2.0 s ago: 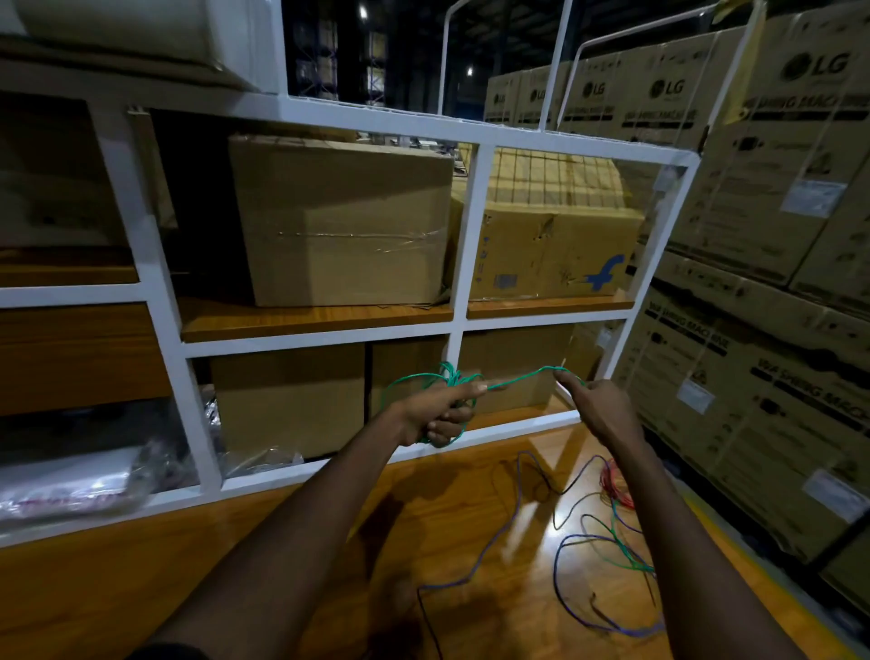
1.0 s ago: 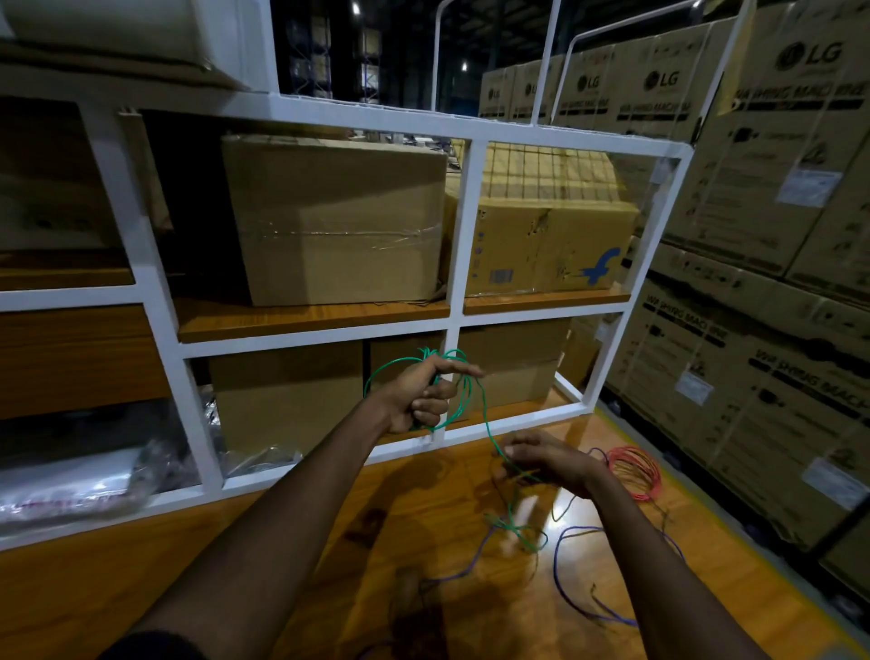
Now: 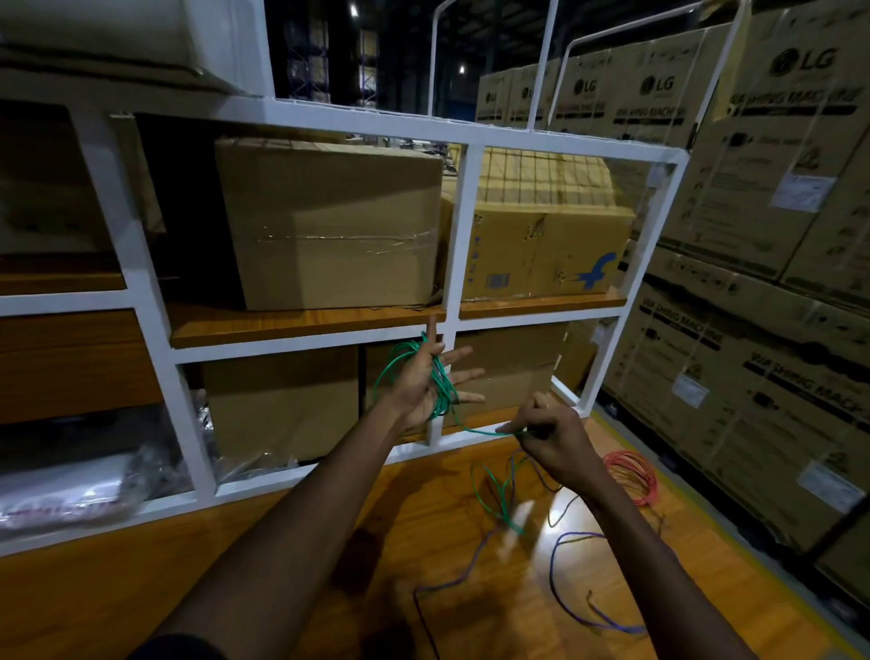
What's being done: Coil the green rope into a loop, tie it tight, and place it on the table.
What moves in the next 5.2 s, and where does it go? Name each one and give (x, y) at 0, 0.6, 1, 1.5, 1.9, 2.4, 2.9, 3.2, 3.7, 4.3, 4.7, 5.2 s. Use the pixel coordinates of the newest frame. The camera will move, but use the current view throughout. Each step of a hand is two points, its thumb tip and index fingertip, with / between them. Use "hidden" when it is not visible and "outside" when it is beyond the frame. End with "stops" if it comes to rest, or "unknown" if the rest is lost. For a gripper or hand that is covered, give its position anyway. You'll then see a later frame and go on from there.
green rope: (432, 374) (448, 392) (448, 400) (454, 400) (434, 388) (440, 373) (454, 377) (456, 397) (475, 434) (471, 408) stops
left hand: (447, 344)/(436, 317) (475, 368)/(477, 334) (475, 388)/(499, 387) (472, 392)/(461, 412) (441, 365)/(468, 363) (447, 327)/(469, 318) (480, 357)/(463, 325) (486, 398)/(502, 401) (495, 445)/(527, 450) (487, 393)/(508, 372) (489, 375)/(480, 349) (492, 378)/(485, 348)
right hand: (518, 436)/(497, 429) (521, 399)/(545, 414) (567, 376)/(583, 401) (561, 409)/(578, 429) (562, 431)/(591, 448) (555, 443)/(545, 441) (537, 435)/(522, 432) (556, 394)/(564, 396) (563, 416)/(554, 422) (556, 461)/(555, 453) (560, 468)/(531, 464) (581, 448)/(578, 439)

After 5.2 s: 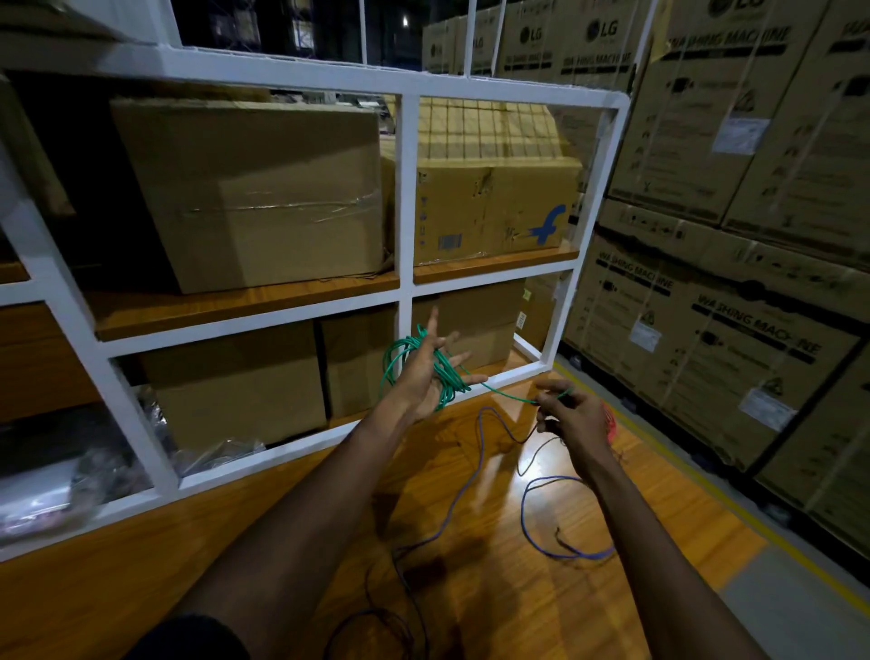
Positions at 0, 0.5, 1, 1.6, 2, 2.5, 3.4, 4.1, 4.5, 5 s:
green rope: (432, 367) (435, 366) (440, 373) (486, 374) (516, 419) (632, 502) outside (645, 597) (640, 585) (655, 566)
left hand: (448, 339)/(440, 310) (456, 339)/(438, 311) (479, 354)/(454, 317) (539, 410)/(534, 380) (539, 426)/(540, 446) (637, 563)/(626, 530) outside (637, 586)/(632, 580) (646, 569)/(645, 570) (649, 519)/(645, 510)
right hand: (540, 398)/(536, 390) (535, 401)/(539, 400) (520, 405)/(517, 402) (543, 384)/(547, 380) (598, 406)/(596, 402) (676, 447)/(669, 450) (658, 596)/(635, 583) (673, 585)/(666, 597) (653, 565)/(661, 572) (675, 545)/(669, 546)

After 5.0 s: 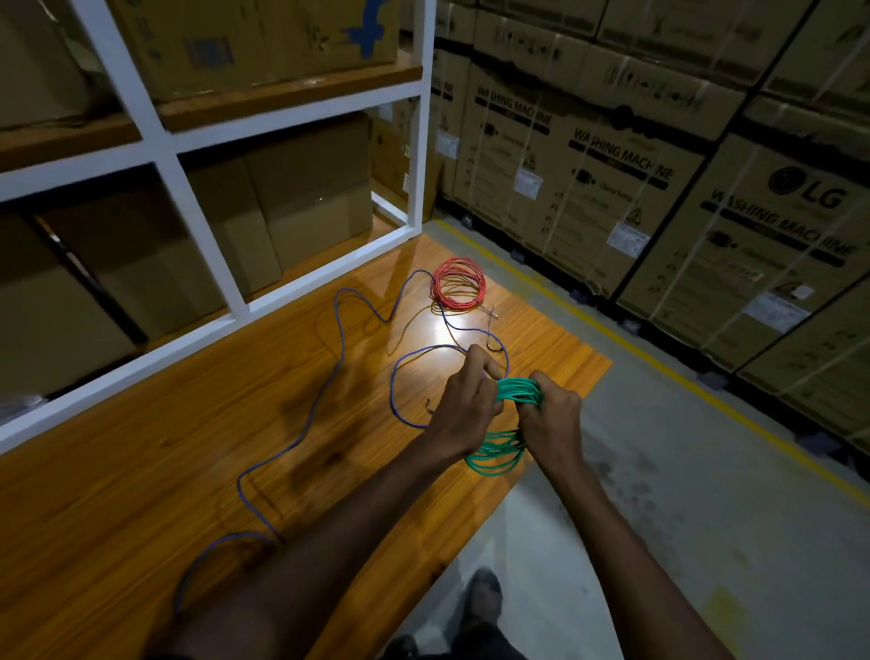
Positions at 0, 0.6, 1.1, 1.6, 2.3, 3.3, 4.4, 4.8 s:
green rope: (503, 425) (504, 383) (510, 363) (492, 371) (478, 342) (431, 348) (468, 390) (490, 394)
thin black twist tie: (492, 342) (492, 342) (492, 342) (492, 342) hidden (478, 353) (504, 362) (507, 396)
left hand: (493, 383)/(491, 374) (501, 356)/(494, 332) (517, 322)/(507, 333) (503, 343)/(494, 371) (470, 299)/(469, 332) (419, 325)/(416, 348) (462, 369)/(454, 382) (482, 378)/(473, 392)
right hand: (524, 397)/(518, 400) (497, 394)/(499, 388) (512, 347)/(510, 350) (498, 342)/(493, 349) (480, 321)/(482, 328) (487, 351)/(483, 351) (515, 381)/(513, 381) (516, 424)/(516, 436)

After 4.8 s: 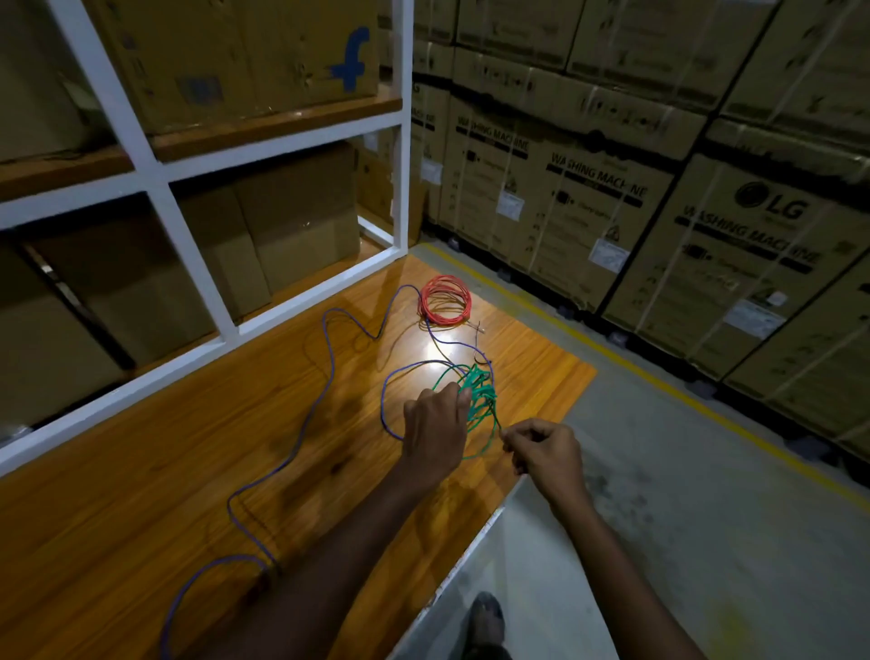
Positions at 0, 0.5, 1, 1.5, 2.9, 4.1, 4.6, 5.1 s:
green rope: (477, 401) (482, 400) (483, 393) (486, 392) (496, 451) (488, 453) (494, 444) (494, 447)
thin black twist tie: (495, 406) (483, 431) (486, 426) (491, 418) (493, 414) (493, 426) stops
left hand: (468, 385)/(461, 401) (473, 389)/(465, 402) (476, 394)/(470, 390) (484, 398)/(478, 389) (490, 413)/(484, 414) (484, 421)/(479, 416) (487, 422)/(485, 419) (490, 424)/(488, 426)
right hand: (504, 430)/(504, 442) (485, 429)/(484, 443) (478, 416)/(473, 422) (500, 424)/(496, 416) (498, 419)/(497, 412) (496, 430)/(494, 424) (508, 426)/(515, 410) (503, 425)/(501, 417)

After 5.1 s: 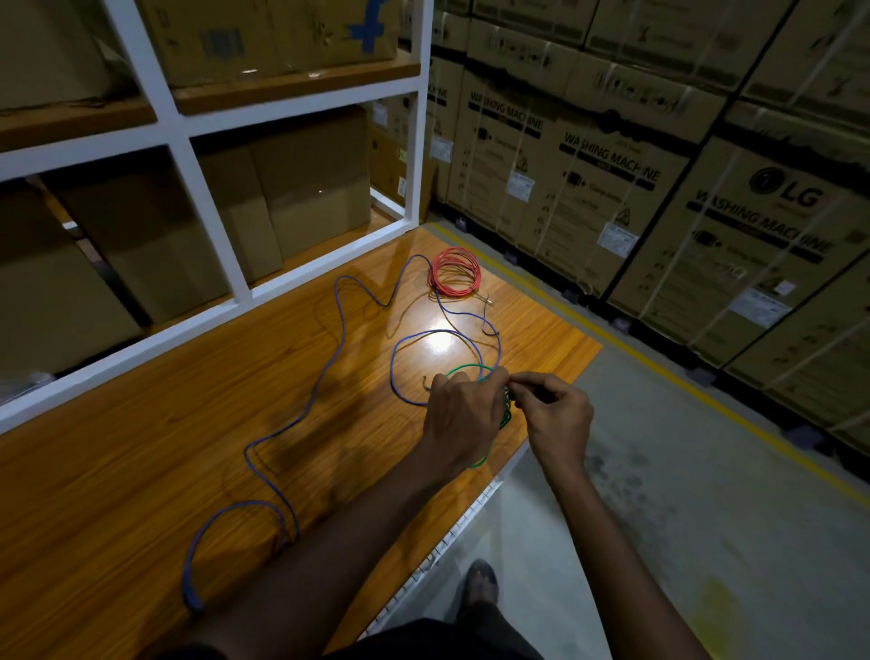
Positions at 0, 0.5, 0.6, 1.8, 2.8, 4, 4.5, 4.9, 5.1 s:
green rope: (503, 406) (498, 407) (499, 407) (501, 413) (498, 422) (495, 401) (483, 383) (465, 353) (471, 335)
thin black twist tie: (508, 388) (509, 397) (508, 398) (512, 399) (507, 395) (506, 381) (508, 357) (483, 307) (489, 285)
left hand: (500, 383)/(497, 386) (493, 385)/(488, 385) (495, 387)/(489, 386) (501, 389)/(496, 389) (503, 390)/(492, 388) (494, 384)/(484, 378) (480, 381)/(469, 368) (460, 323)/(452, 322) (460, 304)/(455, 303)
right hand: (512, 386)/(511, 377) (513, 394)/(523, 380) (513, 393)/(524, 382) (518, 391)/(528, 385) (510, 397)/(508, 397) (511, 379)/(516, 379) (520, 350)/(524, 355) (491, 300)/(495, 295) (470, 313)/(474, 310)

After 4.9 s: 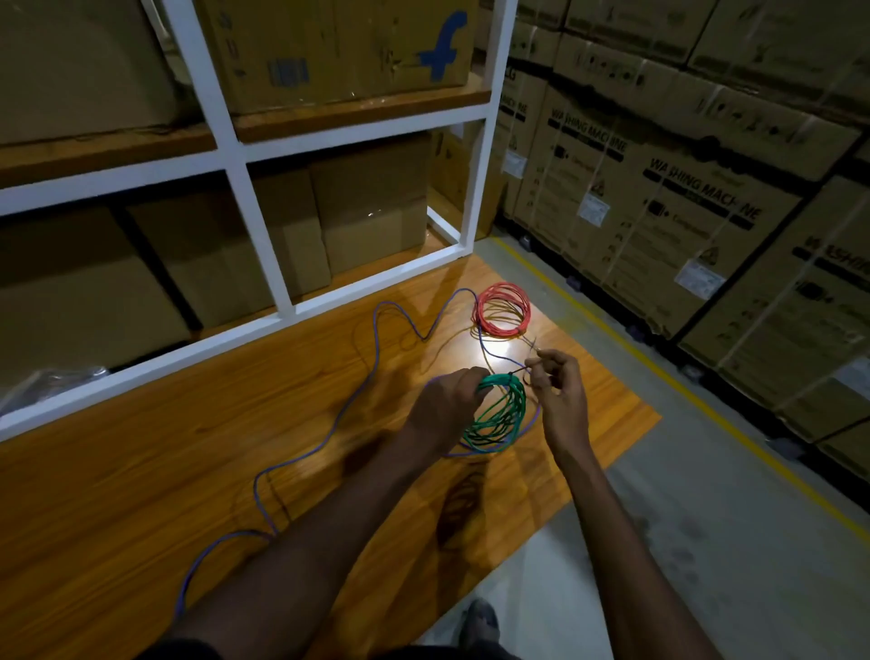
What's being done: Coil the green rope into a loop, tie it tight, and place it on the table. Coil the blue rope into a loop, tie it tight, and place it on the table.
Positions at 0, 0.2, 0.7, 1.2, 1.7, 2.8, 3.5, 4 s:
green rope: (495, 412) (506, 391) (542, 376) (527, 303) (475, 297) (468, 310) stops
blue rope: (424, 337) (424, 337) (424, 337) (464, 332) (427, 345) (270, 400) (262, 488) (320, 516)
thin black twist tie: (521, 369) (532, 342) (566, 331) (557, 273) (498, 263) hidden hidden hidden
left hand: (492, 384)/(485, 378) (497, 359)/(492, 356) (535, 342)/(526, 332) (461, 309)/(467, 285) (404, 338)/(407, 340) (154, 489)/(177, 463) (183, 610)/(198, 570) (253, 576)/(272, 536)
right hand: (531, 364)/(536, 357) (506, 370)/(512, 367) (556, 355)/(558, 365) (550, 294)/(555, 295) (494, 283)/(502, 287) (325, 468)/(318, 464) (301, 524)/(299, 530) (361, 497)/(355, 476)

